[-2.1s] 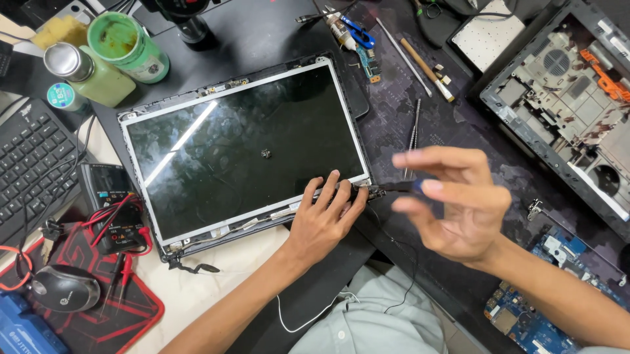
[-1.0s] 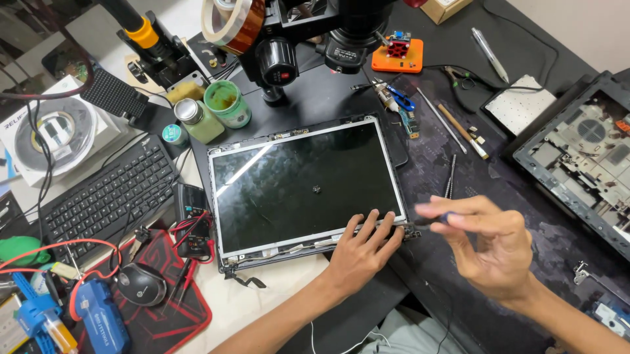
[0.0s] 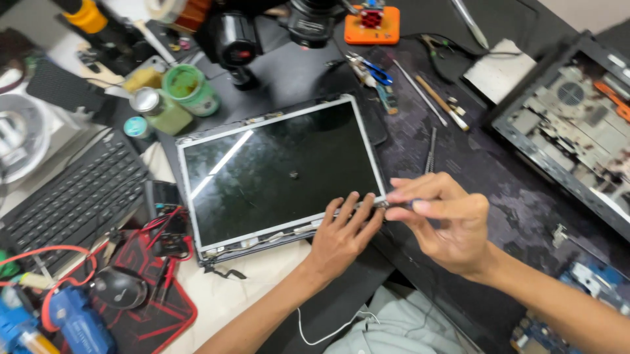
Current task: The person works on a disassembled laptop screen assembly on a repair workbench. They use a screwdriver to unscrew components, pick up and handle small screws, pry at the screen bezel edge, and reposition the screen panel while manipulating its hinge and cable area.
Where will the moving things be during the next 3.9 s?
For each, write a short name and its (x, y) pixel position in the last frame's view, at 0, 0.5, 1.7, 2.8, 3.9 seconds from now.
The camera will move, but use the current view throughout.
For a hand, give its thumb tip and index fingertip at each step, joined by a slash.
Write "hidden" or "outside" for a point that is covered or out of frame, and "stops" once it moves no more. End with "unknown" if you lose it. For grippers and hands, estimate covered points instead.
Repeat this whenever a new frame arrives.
laptop screen assembly: (282, 178) (282, 178) (282, 175) (269, 175) (282, 164)
blue-handled screwdriver: (406, 205) (440, 201) (424, 202) (422, 202) (426, 191)
left hand: (368, 226)/(380, 207) (366, 224)/(376, 208) (361, 232)/(376, 180) (360, 231)/(370, 175) (371, 227)/(371, 190)
right hand: (396, 215)/(415, 200) (399, 184)/(389, 180) (384, 197)/(381, 192) (388, 207)/(391, 202) (391, 191)/(386, 200)

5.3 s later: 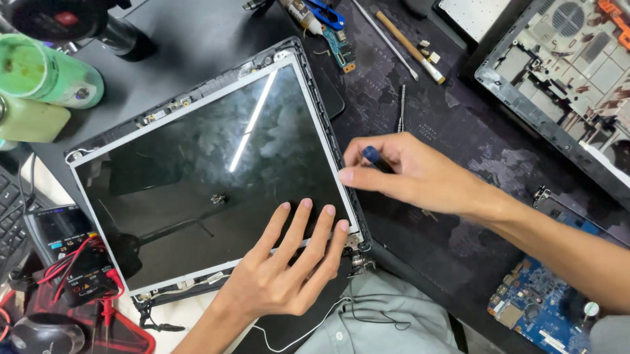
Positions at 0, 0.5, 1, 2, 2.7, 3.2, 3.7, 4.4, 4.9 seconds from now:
laptop screen assembly: (217, 181) (220, 199) (251, 181) (240, 192) (227, 177) (227, 177) (227, 177) (229, 177) (238, 196)
blue-handled screwdriver: (397, 181) (395, 166) (425, 141) (516, 207) (472, 175) (450, 175) (449, 158) (445, 161) (469, 201)
left hand: (332, 249)/(339, 221) (323, 259)/(334, 231) (292, 278)/(315, 239) (399, 262)/(390, 209) (416, 305)/(416, 270) (409, 289)/(412, 256) (370, 311)/(374, 281) (180, 250)/(152, 222) (347, 238)/(356, 202)
right hand: (341, 182)/(352, 192) (335, 172)/(336, 175) (364, 150)/(372, 144) (492, 235)/(488, 218) (458, 194)/(454, 179) (433, 193)/(428, 172) (428, 184)/(421, 156) (431, 198)/(431, 176) (392, 295)/(372, 266)

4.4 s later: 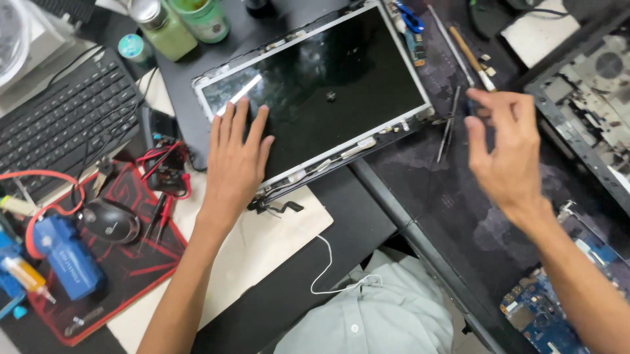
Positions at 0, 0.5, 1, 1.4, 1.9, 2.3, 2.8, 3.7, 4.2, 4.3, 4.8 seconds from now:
blue-handled screwdriver: (477, 123) (492, 151) stops
metal hinge with long bracket: (600, 241) (600, 241) (600, 241) (607, 230) (618, 214) (414, 109) (263, 150) (244, 159) stops
left hand: (270, 139)/(262, 108) (400, 148)/(413, 120) (524, 254)/(536, 219) (509, 233)/(508, 207) (465, 200)/(458, 181) (276, 159)/(277, 143) (207, 151)/(200, 130) (213, 141)/(207, 116) (218, 149)/(213, 120) (221, 148)/(216, 119) (233, 148)/(218, 116)
right hand: (470, 122)/(473, 98) (422, 221)/(411, 190) (448, 244)/(443, 224) (568, 209)/(605, 198) (552, 202)/(568, 189) (454, 205)/(450, 170) (328, 235)/(298, 211) (279, 235)/(250, 213) (277, 233)/(261, 215) (275, 231)/(263, 214) (278, 226)/(264, 207)

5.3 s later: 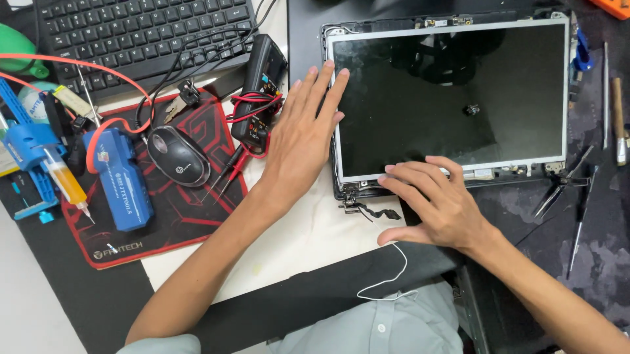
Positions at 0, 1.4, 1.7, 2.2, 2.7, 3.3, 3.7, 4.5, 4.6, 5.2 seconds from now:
metal hinge with long bracket: (333, 126) (331, 119) (332, 117) (329, 121) (330, 121) (335, 128) (335, 125) (343, 121) (351, 120) (357, 109)
left hand: (341, 116)/(344, 71) (340, 116)/(348, 74) (333, 149)/(335, 123) (336, 187)/(342, 196) (321, 175)/(334, 194) (332, 187)/(353, 184) (329, 187)/(350, 186) (332, 184)/(337, 182) (331, 182)/(338, 185) (334, 182)/(344, 183)
right hand: (376, 236)/(387, 178) (380, 195)/(360, 183) (381, 194)/(360, 182) (376, 197)/(358, 183) (377, 196)/(355, 181) (364, 231)/(358, 206) (371, 217)/(367, 209) (384, 211)/(380, 201) (394, 206)/(390, 197) (372, 249)/(389, 228)

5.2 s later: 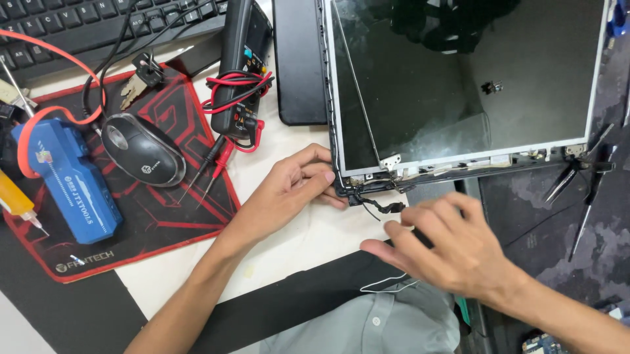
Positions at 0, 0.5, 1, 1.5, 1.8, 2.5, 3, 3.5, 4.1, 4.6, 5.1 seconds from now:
metal hinge with long bracket: (357, 87) (357, 87) (355, 75) (354, 58) stops
thin white wire: (396, 277) (410, 277) (426, 277) (445, 281) (437, 275) (434, 279) (454, 283) (449, 279) (437, 267) (447, 268) (438, 267)
short black display cable: (386, 207) (373, 200) (382, 174) (383, 170) (385, 163) (391, 157) (385, 150) stops
left hand: (332, 172)/(342, 172) (331, 173)/(336, 171) (332, 175)/(341, 170) (324, 159)/(336, 159) (328, 154)/(342, 151) (335, 159)/(348, 154) (334, 160)/(349, 154) (336, 161)/(351, 154) (335, 160)/(346, 153) stops
right hand: (374, 245)/(394, 224) (380, 216)/(378, 203) (374, 194)/(380, 190) (374, 194)/(366, 177) (381, 187)/(376, 175) (378, 185)/(363, 164) (371, 184)/(371, 171) (360, 183)/(363, 168) (355, 175)/(356, 158) (364, 187)/(362, 169) (372, 187)/(374, 171)

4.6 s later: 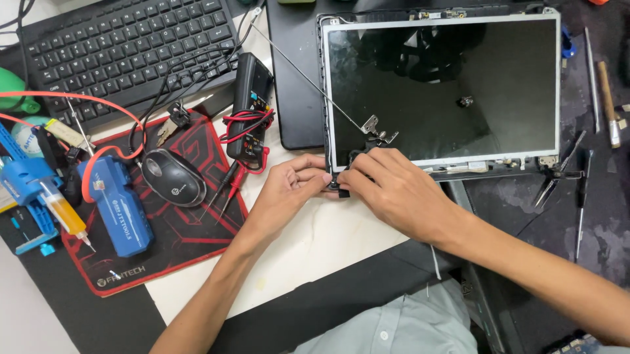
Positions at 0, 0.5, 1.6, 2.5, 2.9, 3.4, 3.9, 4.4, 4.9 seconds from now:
metal hinge with long bracket: (307, 78) (307, 78) (307, 78) (307, 78) (307, 78) (307, 78) (307, 78) (338, 104) (330, 92)
thin white wire: (435, 260) (427, 259) (364, 272) (388, 260) (387, 266) (389, 276) (407, 276) (392, 282) (392, 282)
left hand: (327, 175)/(338, 167) (329, 174)/(336, 167) (333, 175)/(332, 167) (336, 175)/(338, 165) (338, 176)/(340, 168) (334, 174)/(338, 167) (336, 176)/(334, 166) (319, 130)/(315, 128) (314, 114)/(315, 97)
right hand: (354, 194)/(350, 179) (361, 193)/(360, 178) (356, 242)/(341, 221) (363, 187)/(352, 175) (365, 193)/(355, 183) (371, 200)/(356, 183) (375, 200)/(360, 186) (407, 169)/(381, 145) (413, 138)/(398, 120)

